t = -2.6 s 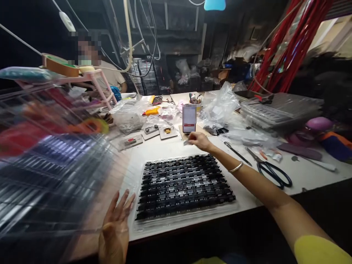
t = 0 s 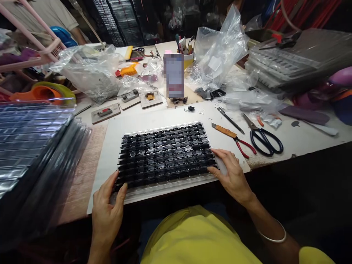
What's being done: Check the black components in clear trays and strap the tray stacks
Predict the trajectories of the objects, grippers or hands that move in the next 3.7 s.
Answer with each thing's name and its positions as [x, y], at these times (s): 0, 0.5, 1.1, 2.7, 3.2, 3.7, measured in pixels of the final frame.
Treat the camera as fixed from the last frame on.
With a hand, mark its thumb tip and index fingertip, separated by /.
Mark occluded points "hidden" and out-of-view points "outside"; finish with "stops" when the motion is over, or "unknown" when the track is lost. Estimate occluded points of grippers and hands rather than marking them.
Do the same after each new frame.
clear tray of black components: [165, 155] [165, 156] [164, 157] [172, 184] [174, 182] [169, 177]
left hand: [126, 186]/[118, 170] [123, 187]/[118, 172] [113, 185]/[111, 173] [94, 214]/[103, 198] [104, 191]/[119, 181] [94, 195]/[102, 180]
right hand: [211, 165]/[212, 150] [206, 161]/[203, 146] [219, 162]/[213, 152] unknown

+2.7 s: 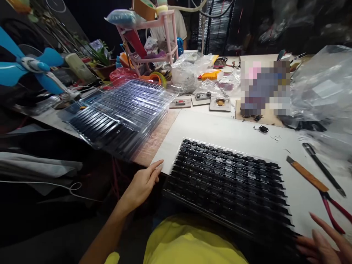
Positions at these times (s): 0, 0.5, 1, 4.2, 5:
clear tray of black components: [225, 187] [227, 186] [221, 178] [224, 173] [222, 175]
left hand: [161, 168]/[164, 161] [171, 157]/[180, 156] [166, 155]/[171, 148] [172, 152]/[175, 139] [175, 150]/[176, 141]

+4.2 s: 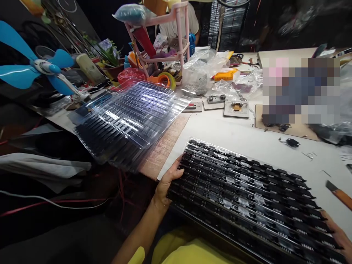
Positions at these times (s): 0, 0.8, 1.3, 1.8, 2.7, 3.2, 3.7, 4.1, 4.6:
clear tray of black components: [245, 198] [243, 197] [236, 189] [234, 184] [242, 185] [245, 186] [243, 182] [240, 178] [240, 171]
left hand: [184, 168]/[187, 151] [187, 166]/[187, 152] [178, 161]/[185, 151] [179, 166]/[180, 152] [186, 169]/[185, 154] [185, 166]/[188, 153] [186, 165]/[190, 154] [185, 166]/[186, 154] [181, 165]/[179, 150]

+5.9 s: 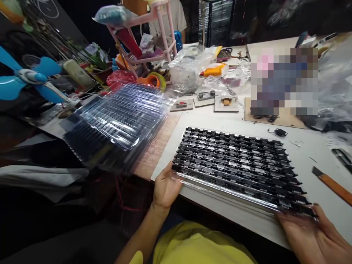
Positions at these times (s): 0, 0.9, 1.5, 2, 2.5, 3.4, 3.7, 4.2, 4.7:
clear tray of black components: [234, 165] [230, 159] [230, 161] [225, 160] stops
small black component: hidden hidden hidden hidden [217, 157] [306, 160] [299, 158] stops
right hand: [314, 203]/[300, 190] [309, 198]/[296, 183] [333, 237]/[299, 212] [265, 199]/[254, 194] [214, 159]/[214, 163] [313, 160]/[312, 165] [312, 158]/[306, 157] [224, 158]/[224, 160] [217, 156]/[218, 160]

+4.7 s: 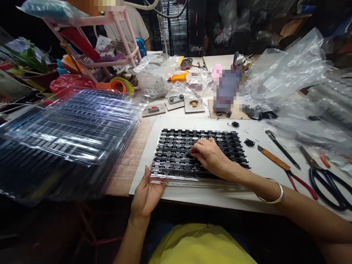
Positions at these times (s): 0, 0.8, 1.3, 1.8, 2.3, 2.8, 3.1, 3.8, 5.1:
clear tray of black components: [199, 155] [201, 154] [189, 164] [193, 164] [204, 159] [207, 157] [206, 155] [203, 150] [208, 154]
left hand: [150, 166]/[155, 154] [150, 167]/[156, 155] [152, 168]/[160, 173] [161, 176]/[159, 171] [155, 181]/[158, 173] [143, 173]/[149, 167] [143, 173]/[149, 160] [148, 172]/[150, 158] [149, 170]/[156, 168]
right hand: [193, 153]/[194, 157] [200, 154]/[194, 156] [205, 164]/[195, 161] [228, 169]/[212, 163] [262, 191]/[255, 181] [276, 184]/[264, 176] [267, 170]/[261, 168] [258, 170]/[252, 158] [258, 170]/[250, 160]

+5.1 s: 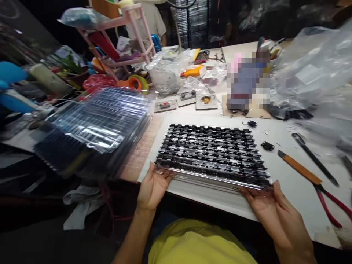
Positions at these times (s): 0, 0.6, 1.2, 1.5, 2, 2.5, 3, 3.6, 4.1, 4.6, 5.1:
clear tray of black components: [211, 153] [201, 156] [204, 155] [211, 153] [211, 150] [210, 150] [202, 150] [214, 152] stops
small black component: [267, 146] [267, 146] [267, 146] [267, 146] [267, 146] [267, 146] [267, 146] [260, 181] [238, 188] stops
orange utility knife: [300, 167] [300, 167] [300, 167] [300, 167] [300, 167] [300, 167] [300, 167] [300, 167] [292, 161] [258, 202] [249, 201]
left hand: [154, 163]/[160, 161] [151, 162]/[156, 166] [152, 159]/[156, 165] [150, 157]/[156, 159] [147, 156]/[155, 158] [153, 160]/[155, 158] [157, 152]/[155, 159] [248, 195]/[241, 165] [242, 191]/[240, 184] [239, 192]/[237, 183] [236, 193]/[237, 185]
right hand: [272, 178]/[263, 166] [275, 179]/[260, 172] [280, 179]/[262, 180] [282, 176]/[261, 179] [296, 174]/[260, 178] [282, 182]/[266, 188] [248, 177]/[257, 181] [267, 185]/[259, 176] [294, 160]/[294, 159] [255, 209]/[248, 202] [245, 205]/[242, 199]

